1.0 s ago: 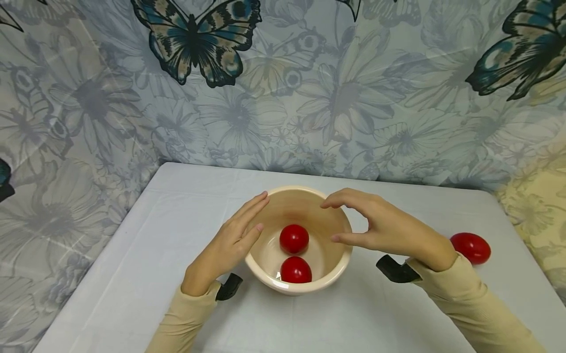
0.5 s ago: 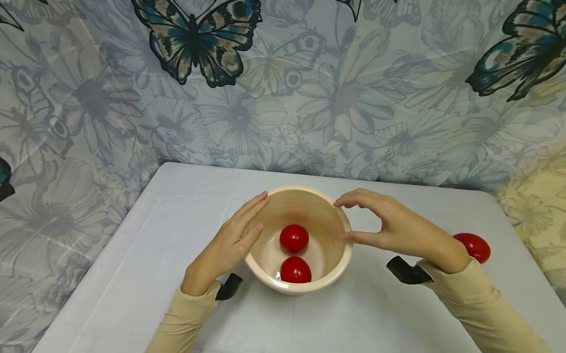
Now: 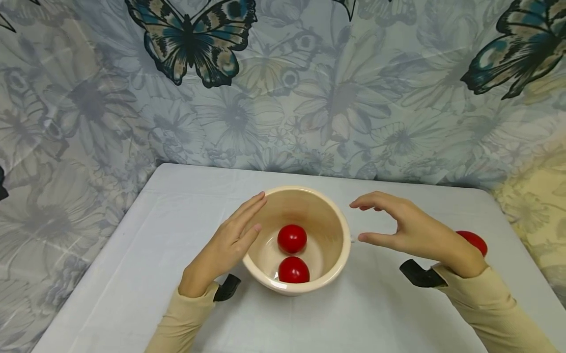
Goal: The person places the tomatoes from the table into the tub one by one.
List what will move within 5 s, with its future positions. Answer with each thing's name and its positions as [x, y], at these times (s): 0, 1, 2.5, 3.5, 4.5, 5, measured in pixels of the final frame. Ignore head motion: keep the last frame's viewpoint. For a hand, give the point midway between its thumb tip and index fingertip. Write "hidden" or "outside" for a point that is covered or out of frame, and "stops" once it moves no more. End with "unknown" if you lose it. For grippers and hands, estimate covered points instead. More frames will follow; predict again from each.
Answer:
right hand: [364, 224] [383, 229] [430, 231] [452, 234] [455, 241] [460, 245]

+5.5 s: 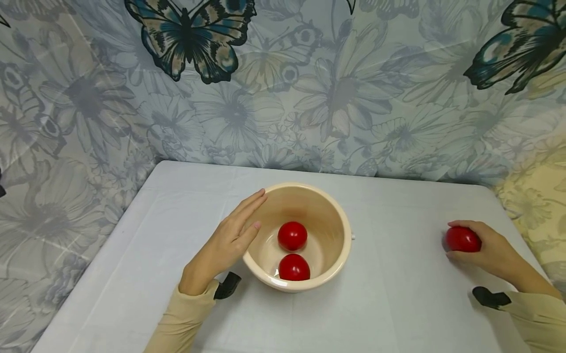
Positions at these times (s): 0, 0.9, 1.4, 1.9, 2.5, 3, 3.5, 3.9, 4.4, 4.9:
red tomato: [463, 240] [450, 229] [442, 223] [432, 219] [421, 218] [416, 217] [405, 216] [391, 215] [369, 215] [348, 217]
right hand: [460, 241] [448, 229] [439, 223] [427, 220] [416, 219] [411, 218] [401, 217] [387, 217] [364, 218] [344, 222]

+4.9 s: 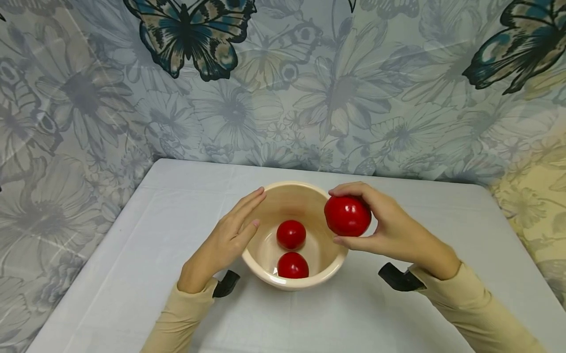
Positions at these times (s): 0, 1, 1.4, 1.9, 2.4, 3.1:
red tomato: [348, 216] [315, 226] [303, 228] [290, 229] [282, 232] [269, 246]
right hand: [344, 220] [312, 229] [301, 231] [288, 235] [282, 239] [279, 241]

